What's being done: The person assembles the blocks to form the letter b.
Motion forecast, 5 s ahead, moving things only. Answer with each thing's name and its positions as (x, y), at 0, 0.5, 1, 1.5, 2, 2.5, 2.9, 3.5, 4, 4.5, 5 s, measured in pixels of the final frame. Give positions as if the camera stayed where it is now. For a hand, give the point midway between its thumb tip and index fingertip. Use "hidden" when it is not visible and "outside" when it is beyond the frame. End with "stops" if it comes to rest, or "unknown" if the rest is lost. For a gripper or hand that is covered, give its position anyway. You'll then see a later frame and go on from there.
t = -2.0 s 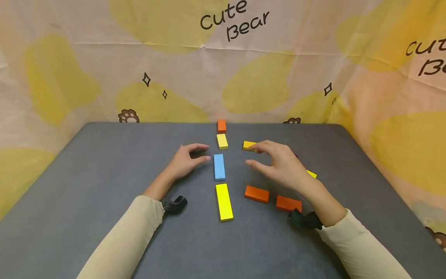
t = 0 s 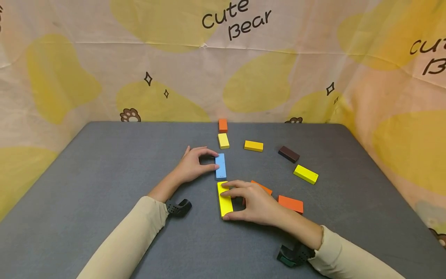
bright yellow block: (224, 199) (224, 197) (226, 193) (226, 192) (226, 190) (227, 189) (227, 188) (227, 188) (227, 186) (227, 184) (226, 182)
light blue block: (221, 166) (222, 166) (224, 164) (225, 163) (225, 161) (225, 161) (225, 161) (225, 161) (225, 159) (225, 158) (225, 155)
left hand: (216, 161) (218, 162) (221, 161) (220, 160) (221, 159) (221, 158) (219, 138) stops
right hand: (219, 208) (219, 205) (221, 201) (220, 199) (220, 197) (220, 196) (220, 197) (221, 197) (220, 194) (220, 191) (219, 189)

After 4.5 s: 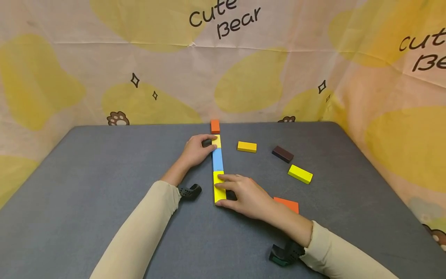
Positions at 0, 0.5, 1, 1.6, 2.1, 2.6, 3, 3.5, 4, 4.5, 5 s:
right hand: (212, 195) (212, 193) (212, 191) (212, 189) (212, 188) (217, 180) (225, 169) (237, 142) (242, 132) (244, 142) (244, 147)

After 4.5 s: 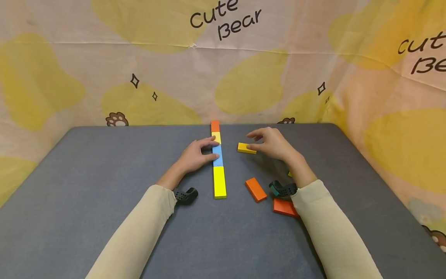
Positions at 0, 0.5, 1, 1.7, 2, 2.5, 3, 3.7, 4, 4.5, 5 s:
golden yellow block: (247, 148) (247, 148) (246, 149) (238, 150) (235, 151) (234, 151) stops
right hand: (245, 143) (244, 148) (245, 149) (236, 151) (234, 151) (232, 151) (231, 152) (229, 152) (231, 148) (247, 138) (262, 139)

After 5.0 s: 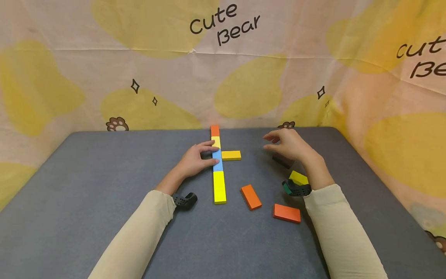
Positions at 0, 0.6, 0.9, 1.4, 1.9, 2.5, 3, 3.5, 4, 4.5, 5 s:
dark brown block: (282, 160) (282, 160) (282, 159) (282, 159) (281, 159) (276, 158) (270, 158) (263, 160) (259, 161) (254, 161) (251, 161)
right hand: (262, 143) (273, 150) (276, 153) (277, 157) (276, 158) (270, 158) (265, 158) (259, 159) (254, 160) (250, 161) (247, 161)

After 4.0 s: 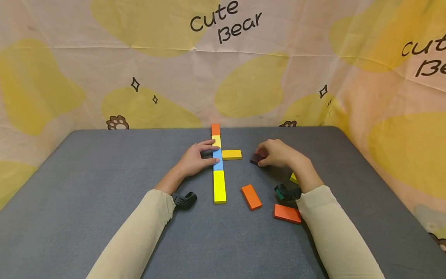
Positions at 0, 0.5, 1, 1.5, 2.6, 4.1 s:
right hand: (255, 159) (251, 160) (247, 161) (247, 161) (247, 160) (278, 164)

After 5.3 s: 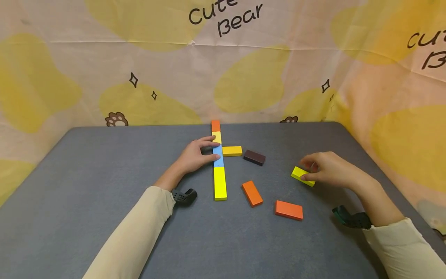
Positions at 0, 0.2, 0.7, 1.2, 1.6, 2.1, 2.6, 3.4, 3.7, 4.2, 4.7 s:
bright yellow block: (303, 177) (303, 176) (299, 175) (289, 175) (281, 174) (278, 173) stops
right hand: (297, 174) (296, 176) (291, 176) (282, 175) (275, 174) (271, 172) (271, 170) (260, 158) (261, 155) (266, 162) (273, 171)

